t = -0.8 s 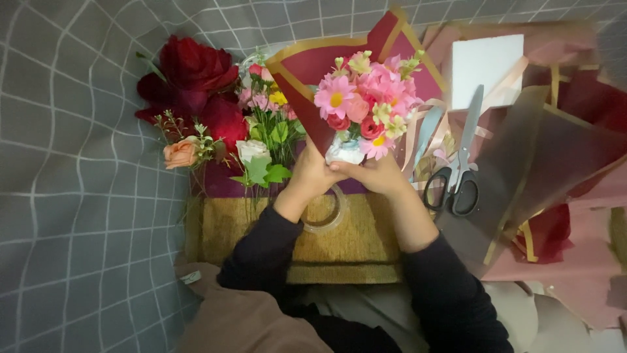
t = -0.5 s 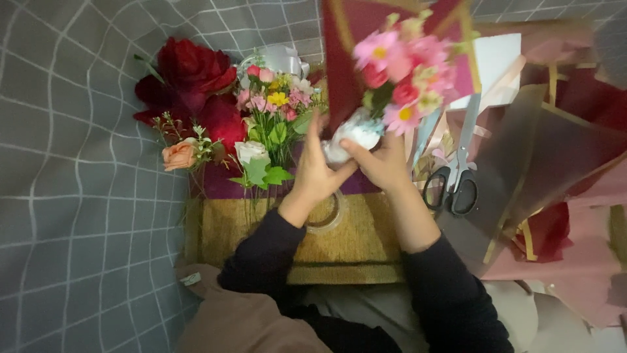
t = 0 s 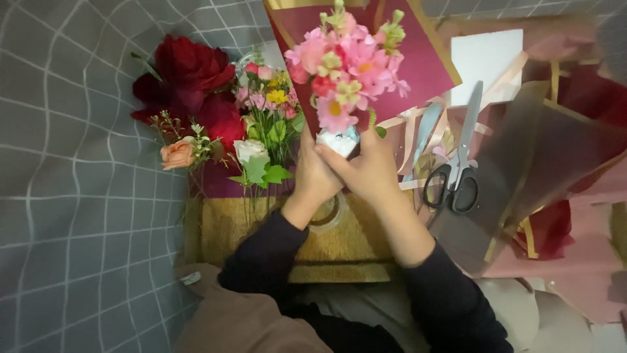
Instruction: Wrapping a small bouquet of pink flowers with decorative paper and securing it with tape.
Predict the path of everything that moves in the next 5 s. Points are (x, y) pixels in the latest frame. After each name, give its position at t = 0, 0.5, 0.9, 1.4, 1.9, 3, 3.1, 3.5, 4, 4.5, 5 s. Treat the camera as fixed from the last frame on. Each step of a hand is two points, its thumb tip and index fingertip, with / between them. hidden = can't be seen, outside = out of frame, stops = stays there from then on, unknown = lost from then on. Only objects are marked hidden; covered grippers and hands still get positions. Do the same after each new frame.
pink flower bouquet with burgundy wrapping paper: (348, 83) (348, 83) (360, 84) (357, 92) (350, 101) stops
roll of clear tape: (320, 209) (320, 209) (320, 209) (320, 209) (320, 209) (320, 209) (320, 209) (334, 215) (384, 156) (379, 145) (367, 148)
left hand: (361, 157)/(317, 107) (356, 163)/(312, 121) (354, 166)/(315, 125) (346, 163)/(315, 127) (349, 152)/(309, 113) (410, 226)/(403, 213) (382, 222)/(375, 208) (349, 239)/(355, 221) (348, 150)/(342, 149) (355, 138)/(360, 128) (360, 148)/(360, 130)
right hand: (315, 150)/(343, 112) (320, 152)/(350, 111) (326, 158)/(360, 118) (401, 147)/(418, 128) (456, 126)/(457, 124) (553, 135)/(552, 115) (513, 138)/(511, 116) (402, 162)/(405, 139) (416, 148)/(397, 136) (411, 130)/(394, 125) (394, 148)/(383, 142)

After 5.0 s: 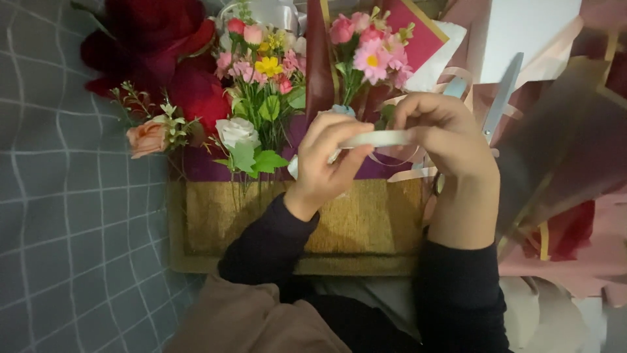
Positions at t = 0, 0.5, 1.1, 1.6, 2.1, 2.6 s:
roll of clear tape: (378, 140) (388, 143) (385, 148) (384, 156) (375, 158) (382, 158)
left hand: (371, 142)/(372, 121) (377, 153)/(374, 120) (386, 154)/(370, 143) (382, 158)/(371, 145) (353, 148)/(356, 138) (386, 160)/(376, 150)
right hand: (410, 138)/(397, 130) (417, 138)/(406, 130) (405, 154)/(382, 151) (423, 157)/(380, 146) (423, 173)/(370, 148) (401, 163)/(395, 175)

